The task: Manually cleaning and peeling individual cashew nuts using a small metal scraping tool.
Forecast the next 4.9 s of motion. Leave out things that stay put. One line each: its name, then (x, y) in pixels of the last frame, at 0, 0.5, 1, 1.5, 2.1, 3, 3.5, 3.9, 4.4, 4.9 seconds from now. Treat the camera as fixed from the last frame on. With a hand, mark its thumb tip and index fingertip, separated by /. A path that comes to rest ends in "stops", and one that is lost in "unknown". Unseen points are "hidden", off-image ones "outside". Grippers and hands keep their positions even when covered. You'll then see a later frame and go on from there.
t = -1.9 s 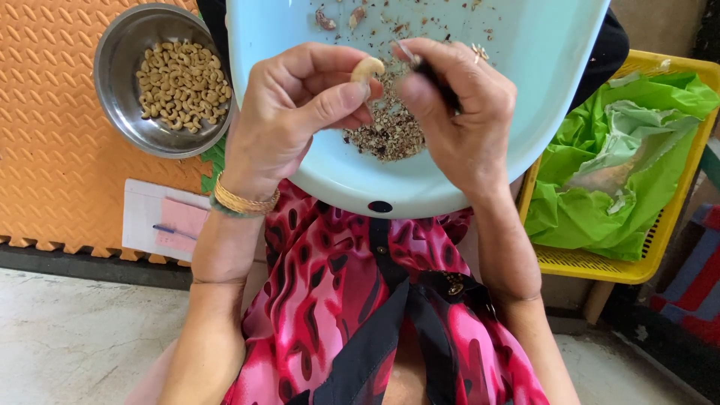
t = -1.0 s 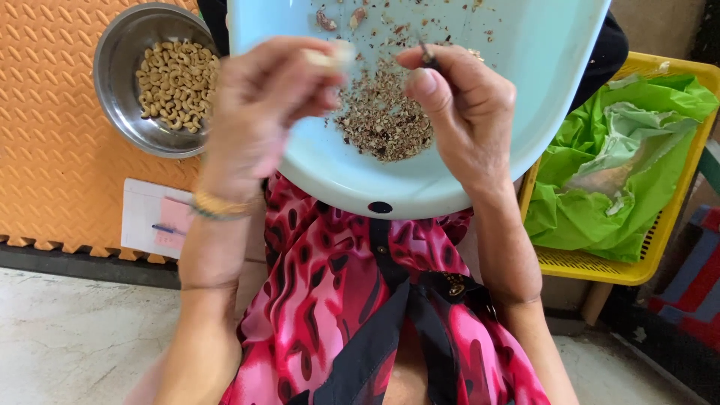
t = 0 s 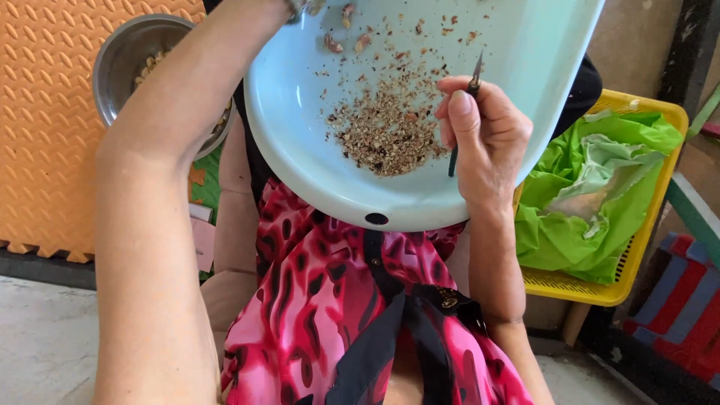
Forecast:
black-handled metal scraping knife: (466, 113) (506, 121) (433, 116) (434, 125) (435, 113) (443, 108) (439, 133) (441, 132) (441, 121) (442, 118)
pale cashew nut: hidden hidden (385, 84) (389, 89) (385, 95) (389, 109) (385, 103) (382, 104) (391, 113) (395, 107)
left hand: (348, 6)/outside (414, 46)/(427, 8) (390, 104)/(395, 65) (391, 112)/(393, 74) (384, 113)/(388, 79) (382, 123)/(389, 92) (379, 119)/(384, 85) (375, 118)/(381, 88) (379, 120)/(393, 94) (391, 124)/(400, 89)
right hand: (459, 95)/(441, 86) (509, 103)/(486, 92) (424, 115)/(418, 91) (414, 116)/(410, 93) (423, 109)/(419, 88) (432, 102)/(422, 88) (409, 122)/(406, 106) (406, 117)/(411, 97) (405, 117)/(419, 96) (408, 106)/(416, 102)

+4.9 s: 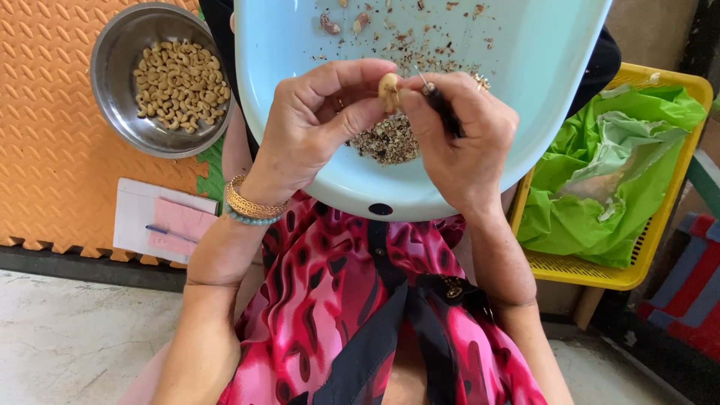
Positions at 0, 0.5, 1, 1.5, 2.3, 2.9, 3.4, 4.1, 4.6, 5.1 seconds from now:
black-handled metal scraping knife: (440, 102) (439, 105) (437, 106) (428, 120) (436, 119) (445, 121) (431, 117) (430, 120) (439, 118) (444, 120)
pale cashew nut: (388, 92) (389, 93) (387, 91) (368, 85) (362, 85) (360, 87) (363, 83) (361, 85) (363, 94) (364, 95)
left hand: (385, 111)/(393, 72) (385, 112)/(396, 70) (383, 113)/(396, 67) (365, 104)/(378, 61) (358, 104)/(369, 62) (354, 102)/(367, 67) (355, 101)/(372, 59) (354, 105)/(369, 61) (355, 113)/(371, 74) (354, 114)/(373, 82)
right hand: (403, 91)/(411, 86) (407, 91)/(407, 86) (401, 96)/(409, 89) (397, 108)/(394, 89) (392, 104)/(392, 86) (392, 100)/(398, 79) (396, 104)/(394, 81) (390, 108)/(389, 89) (396, 105)/(399, 83) (396, 101)/(405, 78)

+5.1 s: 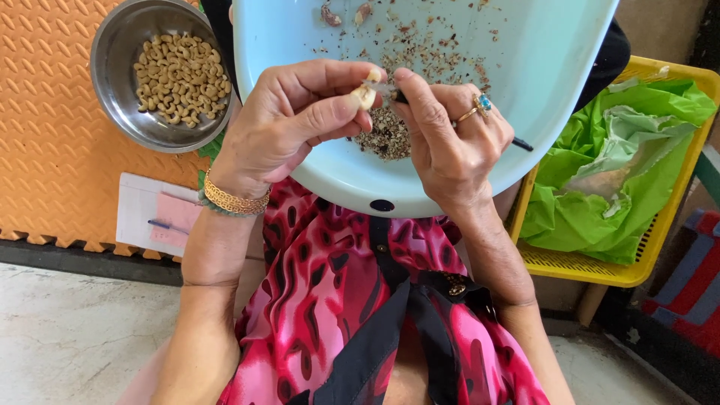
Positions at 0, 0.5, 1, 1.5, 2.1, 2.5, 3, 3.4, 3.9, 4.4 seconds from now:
black-handled metal scraping knife: (448, 116) (443, 114) (450, 105) (430, 97) (423, 110) (430, 96) (427, 102) (424, 118) (424, 118) (428, 108)
pale cashew nut: (366, 90) (365, 88) (366, 93) (380, 101) (376, 98) (380, 99) (385, 94) (378, 85) (374, 85) (373, 100)
left hand: (356, 110)/(375, 76) (350, 99)/(373, 71) (359, 114)/(375, 75) (377, 107)/(381, 90) (384, 119)/(377, 83) (374, 111)/(380, 77) (381, 115)/(385, 87) (375, 105)/(373, 82) (371, 104)/(368, 82) (369, 114)/(367, 96)
right hand: (399, 96)/(408, 72) (399, 100)/(402, 79) (415, 87)/(421, 65) (397, 100)/(403, 87) (394, 114)/(394, 92) (407, 107)/(407, 91) (411, 104)/(411, 77) (405, 113)/(405, 88) (402, 114)/(400, 89) (406, 104)/(402, 80)

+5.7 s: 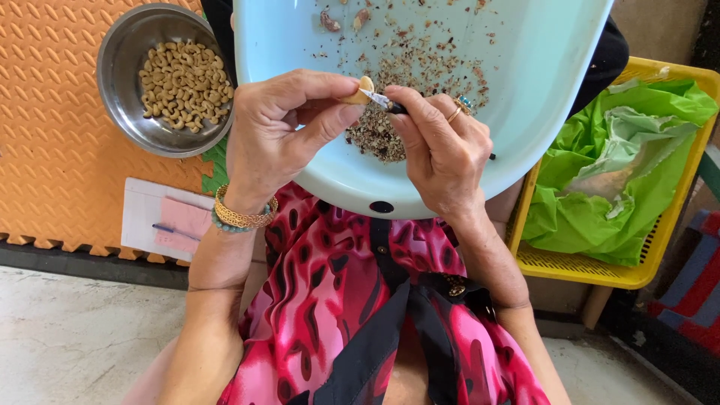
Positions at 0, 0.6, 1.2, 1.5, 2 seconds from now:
black-handled metal scraping knife: (428, 123) (428, 117) (425, 124) (429, 120) (445, 106)
pale cashew nut: (360, 92) (366, 102) (356, 88) (355, 92) (249, 58)
left hand: (358, 111)/(354, 88) (361, 117)/(359, 97) (353, 106)/(350, 88) (353, 110)/(351, 91) (249, 76)/(240, 60)
right hand: (397, 113)/(394, 89) (396, 108)/(397, 83) (390, 116)/(391, 90) (398, 111)/(396, 87) (427, 106)/(421, 81)

